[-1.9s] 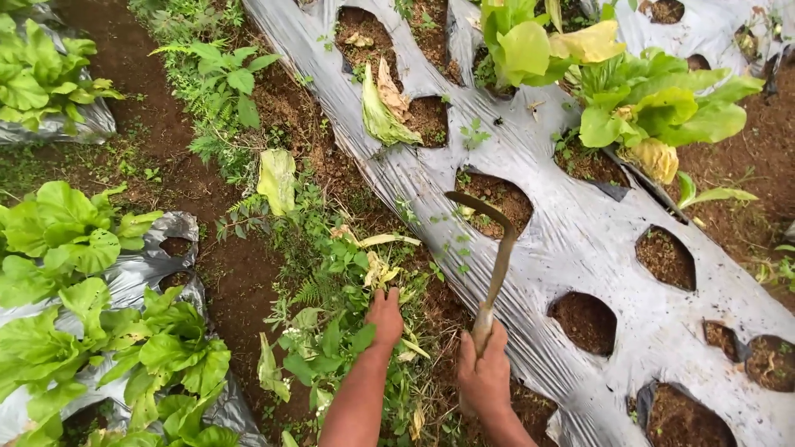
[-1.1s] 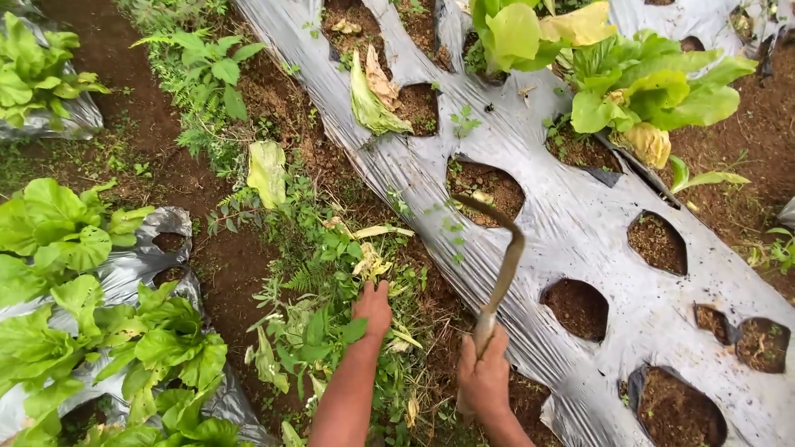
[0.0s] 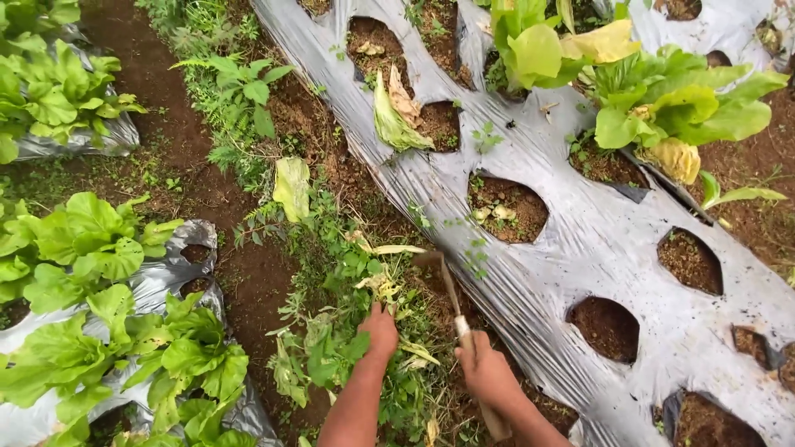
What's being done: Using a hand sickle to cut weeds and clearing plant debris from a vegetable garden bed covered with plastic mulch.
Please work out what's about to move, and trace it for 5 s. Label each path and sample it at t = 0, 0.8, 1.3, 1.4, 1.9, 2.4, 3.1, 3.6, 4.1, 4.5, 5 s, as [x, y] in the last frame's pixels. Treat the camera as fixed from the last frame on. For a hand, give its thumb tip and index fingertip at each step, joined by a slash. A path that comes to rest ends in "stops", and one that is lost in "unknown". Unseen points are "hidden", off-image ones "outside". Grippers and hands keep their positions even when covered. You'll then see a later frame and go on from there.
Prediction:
hand sickle with wooden handle: [456, 310] [427, 280] [425, 291] [438, 269] [453, 350] [522, 326] [555, 385] [551, 398] [541, 324] [494, 329] [492, 294]
bunch of green weeds and wilted leaves: [353, 338] [357, 348] [359, 351] [360, 351] [365, 342] [369, 359] [380, 373] [386, 377] [390, 364] [374, 363] [366, 364]
left hand: [384, 328]/[387, 309] [390, 334]/[387, 318] [381, 349]/[380, 348] [378, 358]/[377, 355] [395, 345]/[400, 298] [429, 344]/[427, 336] [437, 408]/[437, 394] [440, 407]/[437, 392] [452, 389]/[422, 338] [426, 400]/[422, 357] [426, 399]/[414, 358]
right hand: [459, 349]/[462, 346] [426, 308]/[433, 303] [433, 318]/[436, 318] [436, 304]/[441, 300] [456, 392]/[462, 383] [514, 379]/[516, 373] [562, 436]/[565, 428] outside/[557, 428] [519, 382]/[529, 365] [497, 380]/[498, 379] [481, 342]/[482, 339]

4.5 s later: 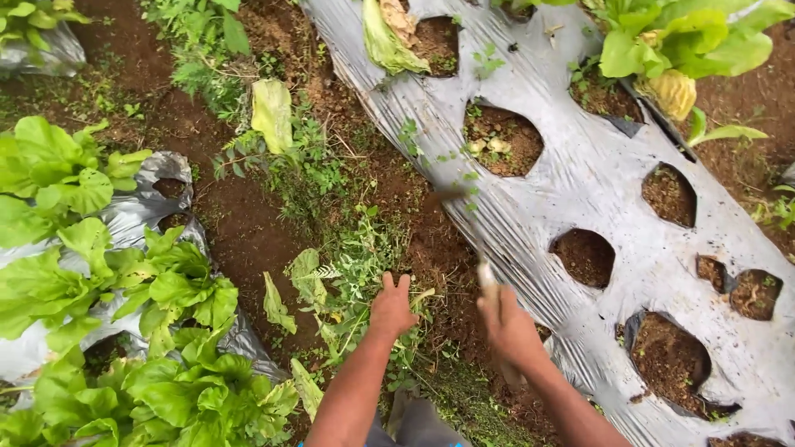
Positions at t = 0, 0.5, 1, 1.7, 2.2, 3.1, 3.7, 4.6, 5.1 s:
hand sickle with wooden handle: [482, 258] [482, 226] [470, 226] [428, 270] [420, 265] [425, 235] [436, 268] [483, 292] [489, 294]
bunch of green weeds and wilted leaves: [364, 292] [356, 293] [351, 294] [358, 291] [354, 298] [356, 303] [361, 309] [381, 326] [390, 344]
left hand: [412, 324]/[409, 286] [413, 323]/[402, 287] [404, 326]/[392, 289] [408, 284]/[383, 264] [403, 286]/[377, 269] [396, 289]/[370, 279] [400, 296]/[363, 273] [427, 339]/[416, 322] [434, 367]/[433, 348]
right hand: [482, 304]/[482, 303] [469, 270]/[470, 268] [458, 269]/[459, 268] [436, 289]/[439, 294] [428, 283]/[431, 287] [427, 259]/[437, 259] [446, 293]/[449, 296] [495, 330]/[491, 331] [501, 334]/[499, 330]

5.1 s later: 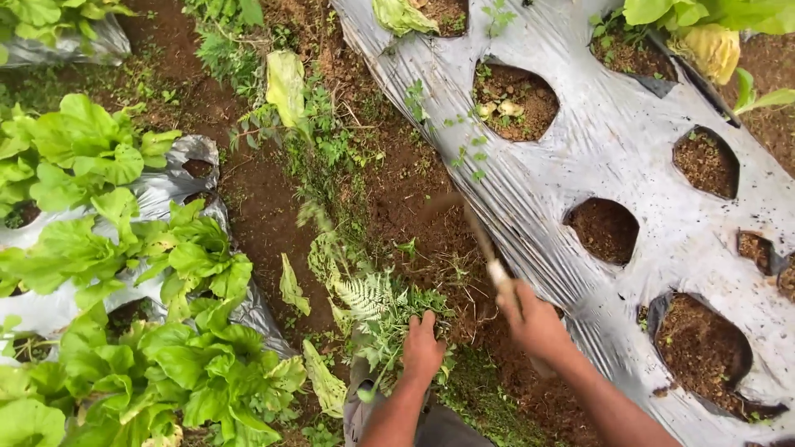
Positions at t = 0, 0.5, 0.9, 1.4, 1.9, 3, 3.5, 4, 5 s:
hand sickle with wooden handle: [492, 261] [530, 256] [520, 297] [506, 302] [475, 301] [500, 309] [513, 363] [497, 392] [454, 426]
bunch of green weeds and wilted leaves: [393, 318] [394, 334] [403, 341] [408, 348] [403, 348] [399, 355] [397, 363] [377, 380] [351, 402]
left hand: [437, 344]/[436, 324] [440, 354]/[438, 337] [452, 358]/[445, 339] [455, 366]/[452, 350] [456, 363]/[450, 348] [434, 403]/[436, 359] [441, 406]/[440, 369] [397, 422]/[389, 384] outside/[362, 444]
right hand: [502, 302]/[502, 300] [527, 301]/[525, 294] [531, 338]/[529, 340] [520, 342]/[520, 340] [490, 333]/[491, 332] [510, 357]/[512, 338] [526, 408]/[526, 390] [506, 427]/[511, 416] outside

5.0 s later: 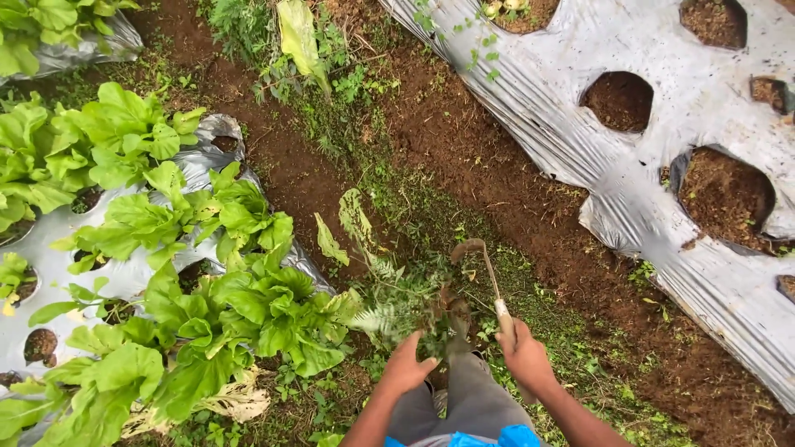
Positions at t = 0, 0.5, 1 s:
hand sickle with wooden handle: [499, 300] [554, 354] [531, 311]
left hand: [435, 362]/[419, 331] [387, 357]/[378, 346] [366, 381]/[356, 384]
right hand: [501, 338]/[508, 325] [555, 396]/[576, 368] [520, 354]/[540, 322]

